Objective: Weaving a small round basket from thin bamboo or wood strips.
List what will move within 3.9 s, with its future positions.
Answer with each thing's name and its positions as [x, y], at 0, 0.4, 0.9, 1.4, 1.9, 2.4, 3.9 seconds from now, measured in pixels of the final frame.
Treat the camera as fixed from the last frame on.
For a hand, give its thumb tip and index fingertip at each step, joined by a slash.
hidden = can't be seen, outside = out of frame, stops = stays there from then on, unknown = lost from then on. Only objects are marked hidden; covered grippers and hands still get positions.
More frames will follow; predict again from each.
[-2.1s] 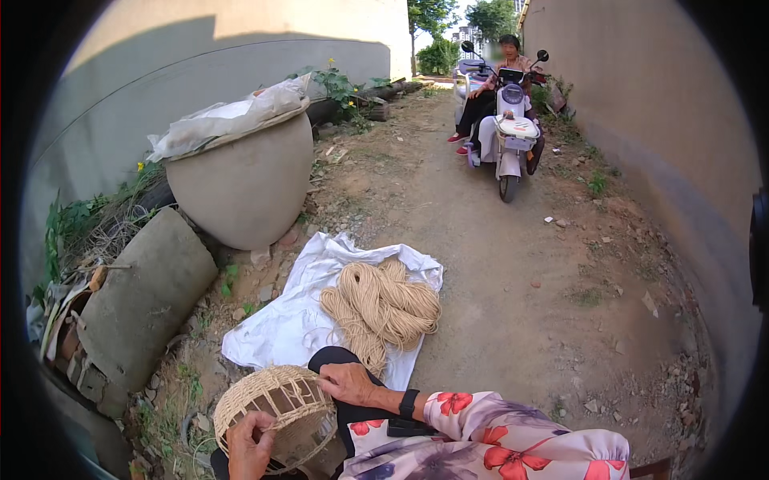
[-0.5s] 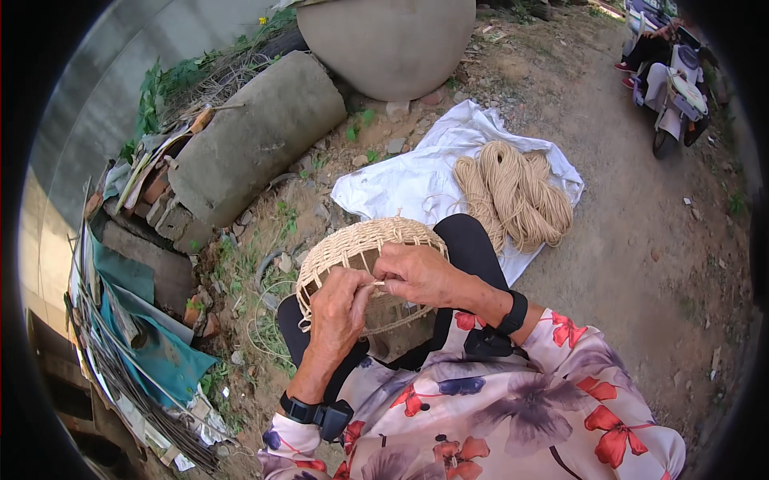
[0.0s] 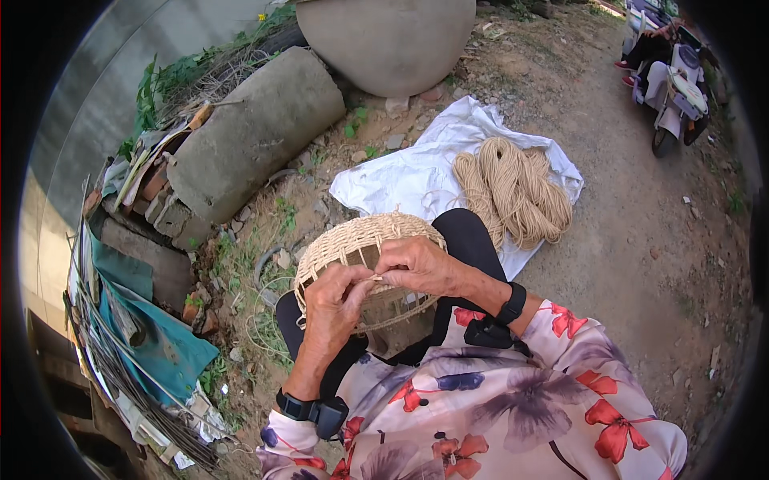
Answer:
small round woven basket: [368, 269] [370, 267] [377, 275] [377, 272] [378, 266] [377, 268] [360, 283]
left hand: [370, 286]/[368, 275] [372, 284]/[367, 277] [361, 280]/[354, 281] [364, 279]/[355, 279] [363, 277]/[355, 275] [365, 277]/[361, 271] [349, 290]/[355, 276]
right hand: [387, 282]/[383, 277] [385, 281]/[384, 276] [373, 284]/[381, 280] [367, 280]/[377, 276] [372, 284]/[379, 279] [371, 271]/[377, 266] [391, 280]/[395, 275]

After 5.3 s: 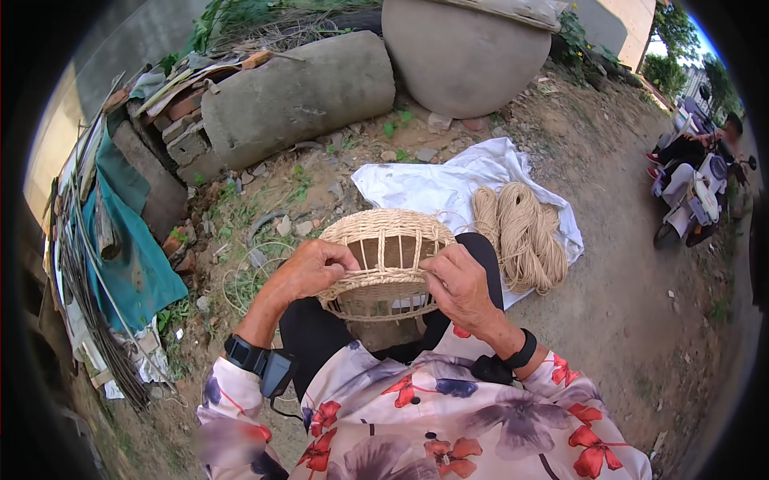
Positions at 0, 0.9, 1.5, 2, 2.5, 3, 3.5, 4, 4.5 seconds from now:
small round woven basket: [386, 265] [388, 263] [363, 281] [391, 272] [394, 269] [399, 267] stops
left hand: [340, 272]/[352, 273] [348, 270]/[347, 266] [413, 242]/[407, 237] [377, 246]/[386, 233] [362, 243]/[362, 246] [354, 247]/[355, 242] [360, 260]/[356, 255] [346, 265]/[340, 265] [355, 265]/[350, 263]
right hand: [428, 274]/[427, 266] [383, 270]/[382, 268] [425, 256]/[420, 253] [439, 259]/[441, 260] [439, 257]/[441, 258] [440, 244]/[418, 235] [435, 243]/[406, 243] [418, 228]/[395, 234] [455, 241]/[444, 233]

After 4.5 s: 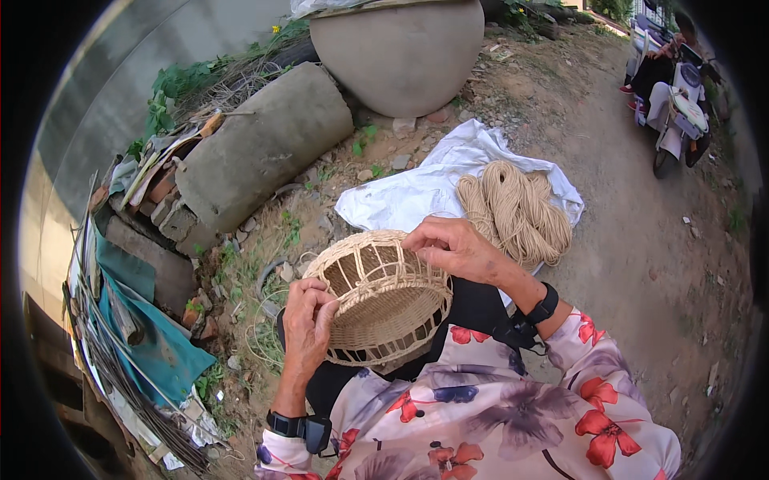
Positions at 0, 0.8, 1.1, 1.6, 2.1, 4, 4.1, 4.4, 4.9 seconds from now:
small round woven basket: [376, 298] [375, 297] [372, 297] [362, 296] [368, 298] [361, 301] stops
left hand: [334, 304]/[330, 303] [338, 302]/[332, 301] [340, 301]/[334, 302] [344, 293]/[340, 296] [312, 289]/[309, 273] [320, 294]/[316, 288] [312, 292]/[309, 284] [314, 285]/[309, 271] [302, 331]/[299, 331]
right hand: [422, 253]/[409, 248] [391, 243]/[385, 249] [363, 266]/[365, 272] [383, 265]/[390, 263] [395, 282]/[398, 276] [369, 299]/[360, 290] [367, 301]/[360, 292] [369, 298]/[366, 292] [378, 294]/[364, 289]

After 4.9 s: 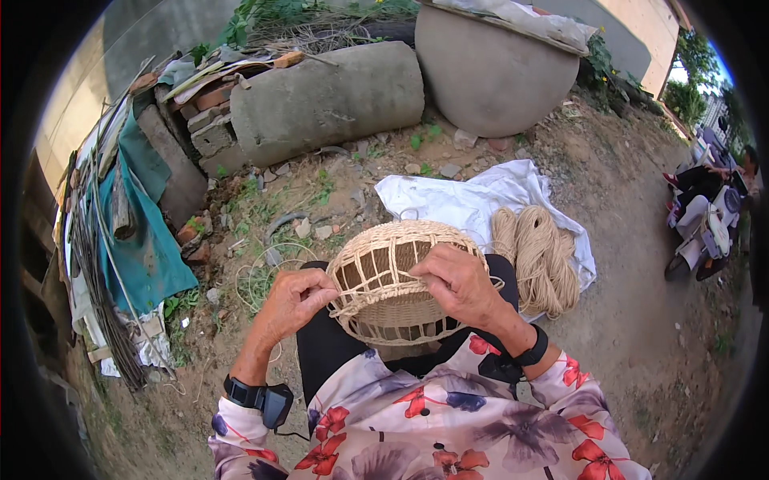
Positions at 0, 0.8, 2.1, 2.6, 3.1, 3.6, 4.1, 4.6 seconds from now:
small round woven basket: [405, 283] [404, 279] [394, 288] [421, 278] [444, 278] [418, 276] [403, 278] [404, 276]
left hand: [331, 292]/[325, 291] [349, 283]/[348, 285] [402, 299]/[396, 298] [363, 292]/[364, 284] [399, 252]/[413, 243] [386, 257]/[399, 236] [398, 267]/[425, 222] [358, 271]/[356, 249]
right hand: [428, 284]/[418, 274] [424, 281]/[409, 251] [430, 314]/[429, 274] [480, 285]/[475, 260] [409, 215]/[370, 212] [448, 255]/[451, 253] [421, 265]/[421, 258] [418, 237]/[427, 220]

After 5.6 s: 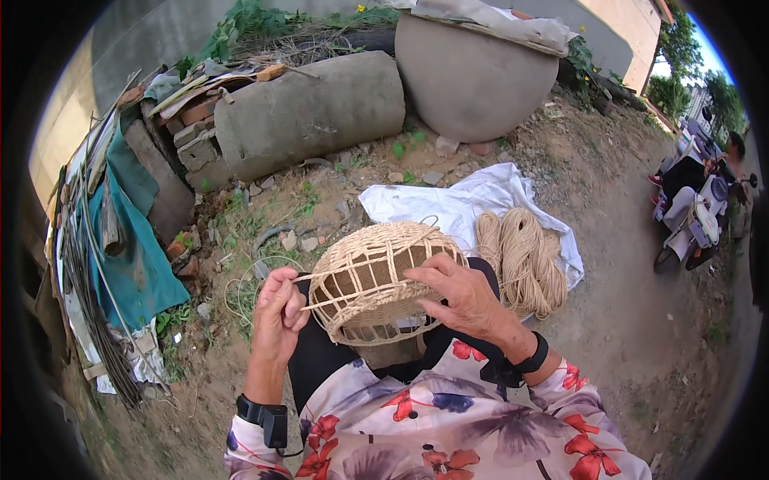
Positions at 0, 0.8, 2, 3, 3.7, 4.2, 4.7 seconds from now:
left hand: [288, 282]/[297, 276] [303, 272]/[306, 260] [324, 283]/[324, 287] [325, 284]/[324, 285] [325, 286]/[325, 283] [327, 287]/[324, 280] [326, 288]/[326, 288]
right hand: [426, 295]/[416, 277] [351, 269]/[365, 269] [478, 272]/[481, 266] [464, 271]/[473, 258] stops

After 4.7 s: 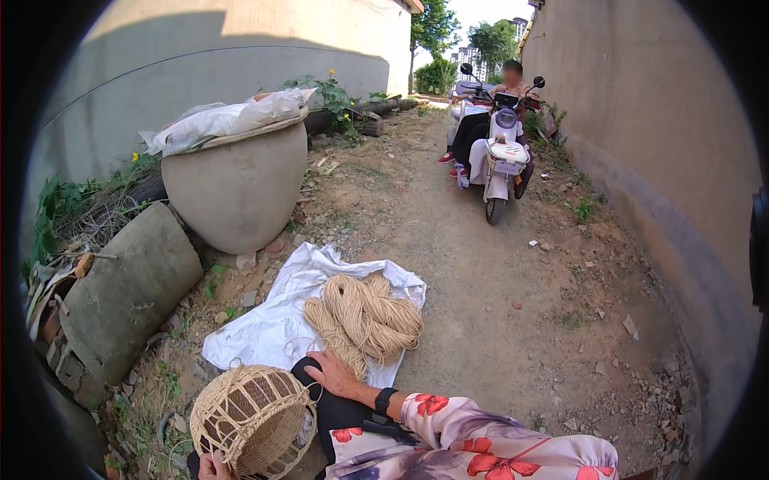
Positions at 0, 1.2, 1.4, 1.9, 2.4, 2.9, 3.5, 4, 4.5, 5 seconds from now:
left hand: [216, 454]/[219, 453] [216, 453]/[220, 453] [217, 453]/[220, 452] [216, 453]/[215, 448] [216, 450]/[223, 452] [223, 447]/[233, 460] [215, 453]/[223, 456] [213, 454]/[219, 455] [213, 451]/[218, 452] [212, 452]/[211, 448]

